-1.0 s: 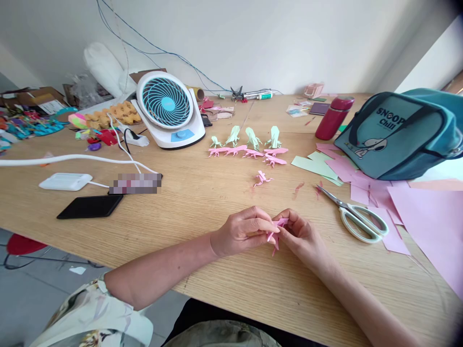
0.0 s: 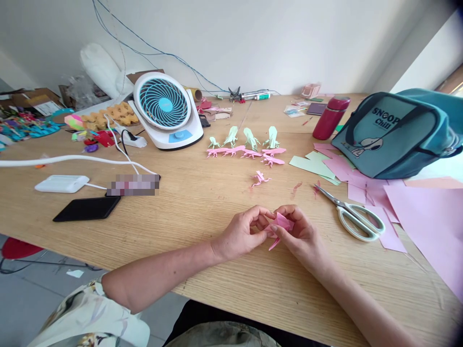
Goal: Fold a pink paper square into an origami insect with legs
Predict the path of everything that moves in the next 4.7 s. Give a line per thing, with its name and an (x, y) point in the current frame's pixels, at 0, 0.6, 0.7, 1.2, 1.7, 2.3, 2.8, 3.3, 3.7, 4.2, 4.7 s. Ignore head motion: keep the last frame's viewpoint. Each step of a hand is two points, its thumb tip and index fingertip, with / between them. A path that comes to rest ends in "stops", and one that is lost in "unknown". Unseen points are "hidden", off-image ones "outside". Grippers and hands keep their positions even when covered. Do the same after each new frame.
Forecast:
folded pink origami paper: (279, 227) (272, 227) (271, 228) (271, 228) (271, 228) (269, 230) (264, 232) (265, 233) (268, 232) stops
left hand: (281, 233)/(276, 224) (274, 228)/(275, 220) (277, 228)/(274, 223) (272, 222)/(273, 219) (270, 223)/(273, 221) (268, 224)/(272, 225) (269, 224)/(268, 225) (269, 223)/(269, 228) (273, 228)/(271, 227) (269, 228)/(270, 231) (270, 225)/(269, 226)
right hand: (273, 226)/(276, 220) (277, 223)/(272, 218) (274, 226)/(269, 220) (276, 227)/(271, 226) (276, 235)/(267, 231) (278, 226)/(274, 221) (267, 233)/(266, 227) (270, 229)/(271, 232) (275, 226)/(275, 231) (276, 228)/(274, 234) (282, 227)/(278, 231)

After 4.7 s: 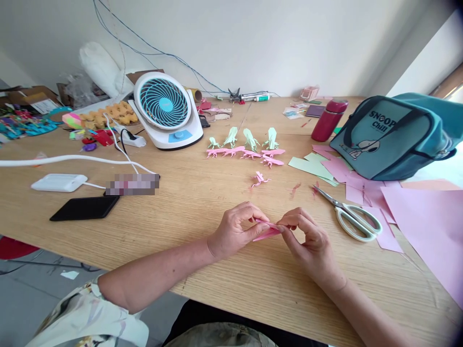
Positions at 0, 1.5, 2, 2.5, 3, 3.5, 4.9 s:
folded pink origami paper: (270, 230) (273, 228) (272, 229) (272, 230) (279, 229) (281, 227) (279, 217)
left hand: (270, 225)/(269, 226) (264, 221)/(263, 222) (268, 223)/(267, 224) (269, 230)/(274, 229) (269, 223)/(267, 227) (268, 225)/(270, 225) (281, 235)/(268, 235)
right hand: (281, 227)/(278, 231) (281, 225)/(279, 228) (281, 229)/(278, 230) (282, 232)/(277, 230) (280, 226)/(281, 218) (281, 223)/(279, 227) (275, 227)/(278, 237)

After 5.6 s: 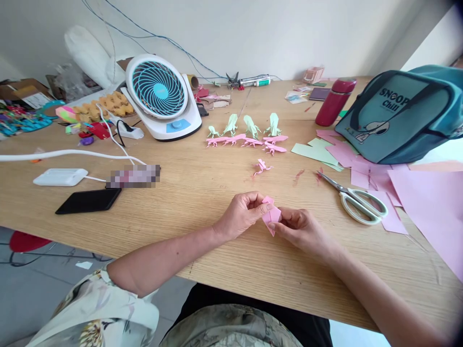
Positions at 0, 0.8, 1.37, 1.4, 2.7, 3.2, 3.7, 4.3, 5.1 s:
folded pink origami paper: (271, 214) (270, 210) (274, 208) (274, 208) (266, 225) stops
left hand: (277, 206)/(268, 213) (274, 200)/(263, 208) (278, 208)/(257, 219) (278, 208)/(257, 219) (270, 215)/(267, 212) (256, 234)/(270, 225) (251, 257)/(270, 229) (254, 265)/(270, 234) (253, 274)/(271, 239)
right hand: (268, 227)/(277, 235) (268, 227)/(281, 232) (269, 225)/(283, 231) (269, 225)/(283, 231) (284, 245)/(264, 235) (279, 246)/(259, 236) (283, 255)/(262, 238) (282, 262)/(263, 241) (284, 264)/(263, 244)

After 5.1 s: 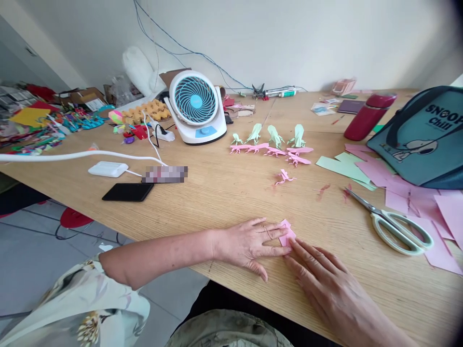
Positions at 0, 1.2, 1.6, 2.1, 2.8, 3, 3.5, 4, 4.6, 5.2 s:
folded pink origami paper: (287, 234) (286, 236) (287, 236) (288, 238) (287, 238) (288, 239) (287, 246) stops
left hand: (271, 284)/(291, 251) (271, 287)/(289, 257) (277, 287)/(292, 242) (279, 282)/(290, 238) (275, 285)/(291, 238) (272, 284)/(292, 240) (288, 251)/(292, 239) (287, 238)/(292, 235) (285, 242)/(290, 239) (283, 254)/(287, 253)
right hand: (304, 280)/(283, 255) (298, 276)/(291, 245) (297, 273)/(290, 242) (297, 275)/(290, 243) (297, 275)/(285, 244) (297, 275)/(286, 246) (297, 262)/(289, 250) (297, 245)/(290, 245) (295, 247)/(287, 247) (297, 246)/(286, 244)

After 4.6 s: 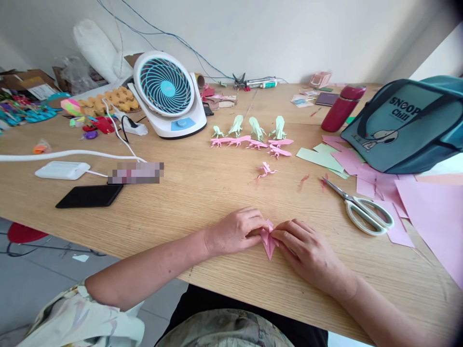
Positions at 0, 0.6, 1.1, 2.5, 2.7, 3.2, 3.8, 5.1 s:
left hand: (267, 237)/(272, 233) (265, 250)/(269, 247) (263, 256)/(276, 249) (265, 257)/(270, 245) (266, 257)/(268, 247) (266, 258)/(270, 248) (263, 259)/(274, 248) (264, 242)/(271, 242)
right hand: (277, 241)/(270, 241) (279, 239)/(268, 239) (276, 233)/(271, 236) (293, 249)/(274, 237) (291, 257)/(271, 239) (290, 254)/(270, 239) (286, 251)/(268, 233) (285, 253)/(267, 242)

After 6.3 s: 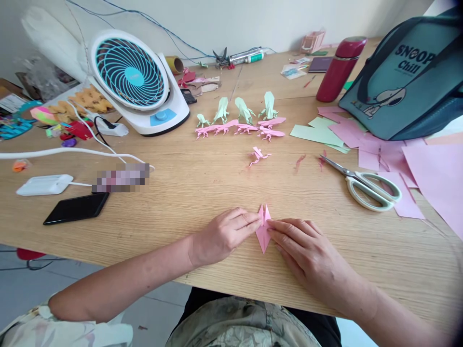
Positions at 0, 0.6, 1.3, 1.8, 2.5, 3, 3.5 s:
left hand: (252, 231)/(268, 223) (248, 266)/(266, 219) (254, 278)/(267, 219) (259, 277)/(269, 218) (262, 277)/(269, 219) (261, 264)/(272, 214) (254, 264)/(274, 220)
right hand: (282, 243)/(265, 234) (281, 245)/(267, 234) (280, 245)/(265, 232) (279, 244)/(265, 227) (277, 244)/(263, 227) (270, 244)/(263, 227) (288, 228)/(274, 226)

